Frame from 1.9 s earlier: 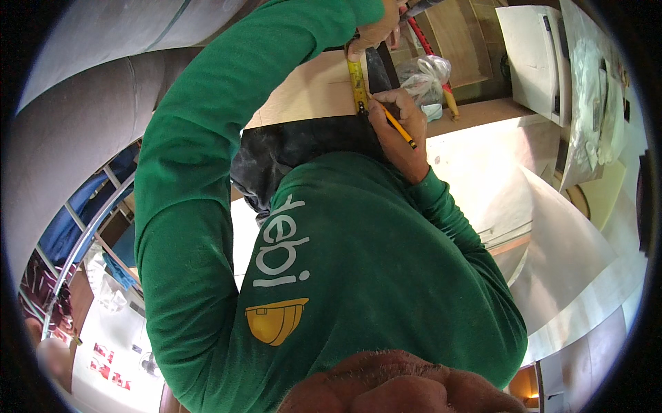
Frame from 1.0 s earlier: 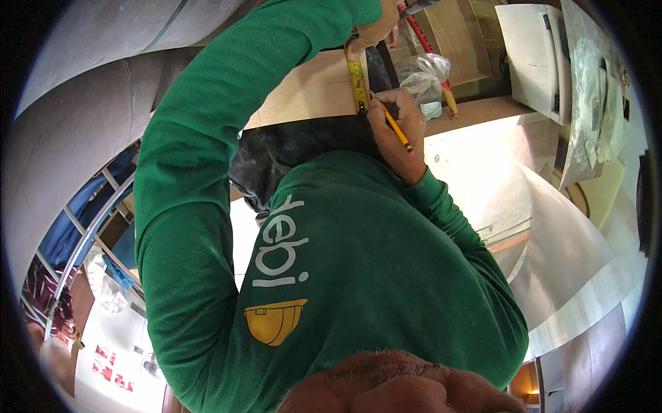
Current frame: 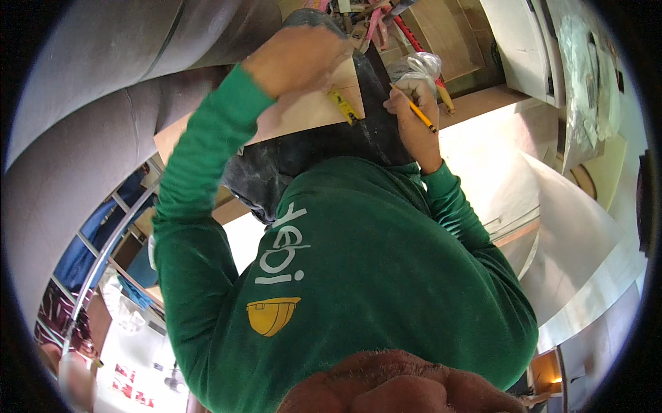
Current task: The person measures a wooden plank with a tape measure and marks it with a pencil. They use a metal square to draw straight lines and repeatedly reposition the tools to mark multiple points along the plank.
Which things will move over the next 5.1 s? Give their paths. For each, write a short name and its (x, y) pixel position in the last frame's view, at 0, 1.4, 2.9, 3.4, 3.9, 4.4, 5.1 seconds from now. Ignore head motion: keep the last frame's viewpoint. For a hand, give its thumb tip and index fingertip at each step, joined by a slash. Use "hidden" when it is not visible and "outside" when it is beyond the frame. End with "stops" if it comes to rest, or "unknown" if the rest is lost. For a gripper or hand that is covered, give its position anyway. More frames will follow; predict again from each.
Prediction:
light wooden plank: (277, 117) (277, 117) (277, 117) (268, 115) (274, 110) (281, 106) (254, 115)
red tape measure: (336, 97) hidden (276, 130) (232, 119) (241, 113) (245, 112) hidden
yellow pencil: (417, 110) (256, 58) (386, 80) (365, 83) (370, 81) (340, 86) (497, 132)
metal try square: hidden (183, 135) (305, 101) (291, 97) (289, 86) (308, 81) (484, 111)
left hand: (324, 73)/(338, 54) (232, 178)/(231, 186) (278, 94)/(289, 102) (253, 103)/(238, 107) (258, 101)/(243, 102) (266, 97)/(249, 90) (334, 100)/(329, 79)
right hand: (396, 92)/(395, 87) (262, 61)/(261, 36) (373, 101)/(379, 77) (343, 98)/(363, 86) (345, 89)/(364, 85) (335, 105)/(351, 75) (481, 131)/(482, 126)

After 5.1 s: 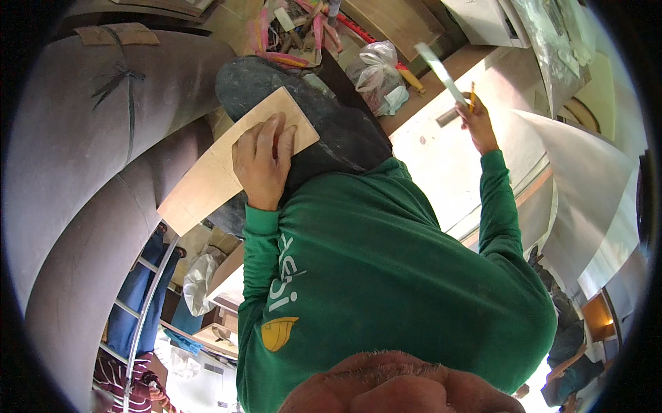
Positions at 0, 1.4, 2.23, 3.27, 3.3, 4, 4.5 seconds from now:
light wooden plank: (230, 165) (205, 183) (204, 194) (202, 203) (197, 205) (223, 187) (225, 170)
red tape measure: hidden (258, 158) (222, 187) (221, 178) (221, 178) (202, 213) (202, 213)
yellow pencil: (473, 97) (396, 67) (431, 37) (356, 90) (349, 90) (341, 105) (332, 151)
metal try square: (447, 83) (398, 158) stops
hand saw with wooden handle: (343, 88) (360, 87) (346, 151) (227, 151) (219, 155) (252, 167) (241, 167)
left hand: (290, 131)/(277, 115) (277, 158)/(244, 137) (400, 134)/(374, 74) (231, 150)/(212, 146) (242, 157)/(214, 152) (208, 184)/(188, 180) (212, 173)/(208, 172)
right hand: (456, 102)/(457, 96) (383, 88)/(383, 74) (413, 74)/(401, 62) (340, 96)/(350, 84) (336, 97)/(348, 84) (353, 104)/(314, 95) (343, 151)/(318, 126)

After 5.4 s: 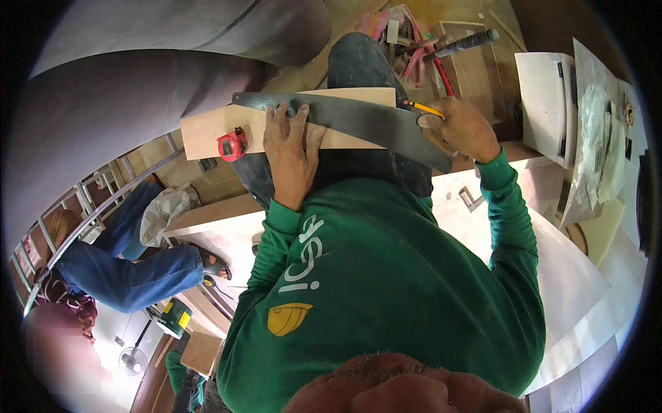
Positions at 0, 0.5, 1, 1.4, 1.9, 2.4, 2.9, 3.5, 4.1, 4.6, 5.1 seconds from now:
light wooden plank: (259, 126) (287, 132) (290, 130) (289, 129) (289, 129) (287, 131) (288, 129) (288, 127) stops
yellow pencil: (424, 108) (404, 105) (405, 106) (405, 104) (402, 104) (408, 104) stops
left hand: (321, 130)/(303, 109) (279, 104)/(273, 89) (271, 109)/(270, 94) (257, 113)/(261, 91) (257, 113)/(262, 93) (260, 112)/(264, 96) (258, 109)/(262, 92) (262, 107)/(272, 89) (283, 110)/(272, 96) (294, 115)/(273, 93) (313, 122)/(275, 96)
right hand: (423, 123)/(431, 117) (402, 116)/(405, 107) (406, 120)/(406, 112) (405, 117)/(406, 111) (403, 116)/(405, 110) (407, 116)/(409, 111) stops

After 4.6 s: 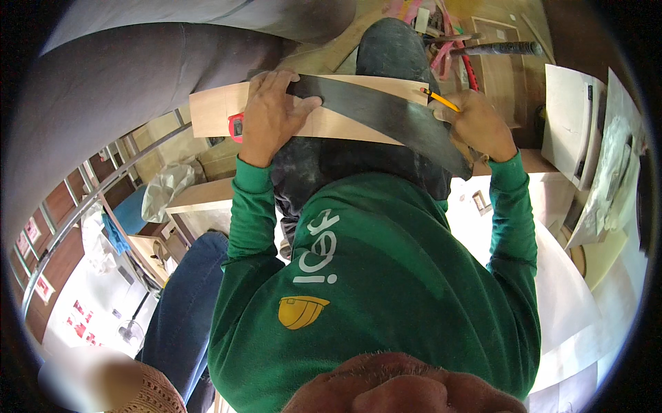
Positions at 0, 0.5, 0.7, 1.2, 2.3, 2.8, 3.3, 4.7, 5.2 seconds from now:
light wooden plank: (314, 116) (312, 111) (314, 110) (317, 110) (319, 110) (323, 110) (271, 111) (314, 103) (314, 103)
red tape measure: (237, 127) (237, 127) (237, 127) (237, 127) (237, 127) (237, 127) (237, 127) (258, 115) (228, 153)
yellow pencil: (442, 100) (441, 101) (440, 100) (448, 92) (466, 107) (463, 116) (425, 103) (542, 135) (529, 129)
hand saw with wooden handle: (385, 114) (386, 113) (386, 114) (390, 116) (386, 112) (390, 114) (375, 110) (441, 87) (420, 124)
left hand: (316, 100)/(294, 75) (336, 111)/(296, 78) (347, 116)/(298, 79) (349, 116)/(296, 79) (353, 114)/(301, 78) (352, 113)/(301, 77) (355, 113)/(303, 77) (286, 124)/(259, 98) (205, 141)/(218, 131)
right hand: (435, 113)/(440, 110) (436, 114)/(441, 109) (435, 114)/(438, 109) (440, 106)/(450, 99) (449, 107)/(447, 97) (448, 116)/(449, 113) (412, 105)/(416, 99) (521, 115)/(520, 131) (499, 121)/(506, 136)

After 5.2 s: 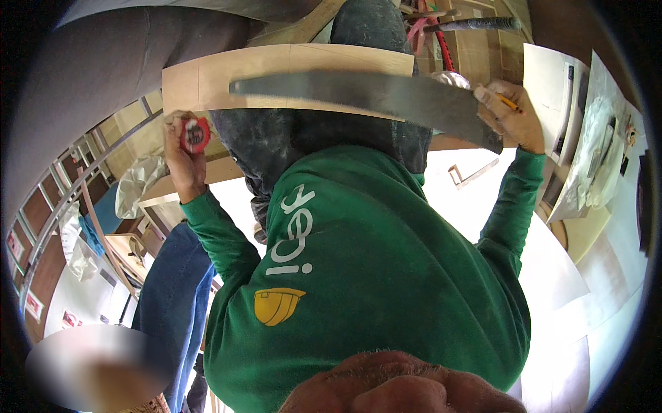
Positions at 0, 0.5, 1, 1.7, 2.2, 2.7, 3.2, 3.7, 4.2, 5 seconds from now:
red tape measure: (195, 135) (271, 183) (296, 156) (296, 153) (296, 149) stops
yellow pencil: (508, 102) (485, 103) (478, 99) (430, 97) (431, 97) (438, 94) (434, 101) (433, 102) (433, 101) (441, 102)
hand saw with wooden handle: (393, 97) (384, 121) (381, 122) (365, 121) (366, 119) (373, 119) stops
left hand: (171, 124)/(184, 114) (266, 149)/(286, 146) (286, 123)/(300, 125) (286, 121)/(301, 122) stops
right hand: (477, 93)/(483, 109) (454, 102)/(471, 119) (450, 100)/(464, 108) (410, 99)/(412, 94) (411, 95)/(414, 93) (419, 92)/(420, 89) (425, 102)/(411, 92) (425, 102)/(410, 94) (421, 103)/(411, 93) (430, 105)/(428, 102)

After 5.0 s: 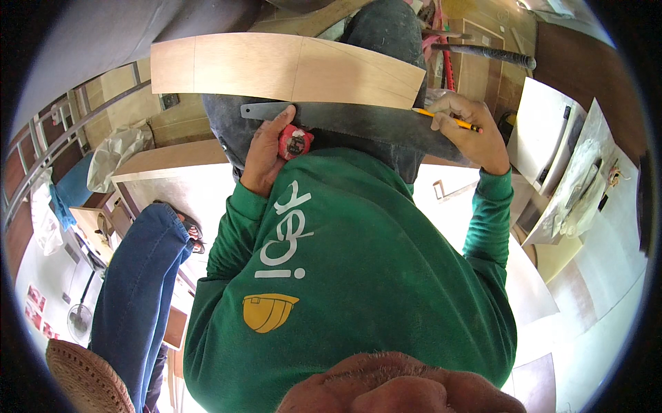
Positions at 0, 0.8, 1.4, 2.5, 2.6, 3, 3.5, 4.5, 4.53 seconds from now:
red tape measure: (295, 141) (297, 141) (291, 154) (184, 170) (190, 155) (210, 137) (207, 134) (200, 128) (198, 129)
yellow pencil: (449, 120) (341, 107) (457, 102) (435, 189) (437, 187) (449, 142) hidden hidden hidden
hand saw with wooden handle: (378, 123) (317, 114) (370, 128) (442, 123) (441, 120) hidden hidden (436, 101) (436, 103)
left hand: (289, 108)/(297, 114) (293, 107)/(304, 112) (287, 120)/(301, 117) (194, 156)/(173, 154) (200, 143)/(181, 138) (216, 130)/(204, 118) (224, 135)/(215, 121) (209, 122)/(196, 112) (203, 122)/(191, 114)
right hand: (439, 121)/(435, 117) (325, 107)/(329, 99) (432, 94)/(437, 80) (435, 175)/(435, 180) (434, 175)/(437, 177) (439, 162)/(454, 158) (449, 151)/(457, 150) (447, 134)/(444, 139) (446, 133)/(443, 138)

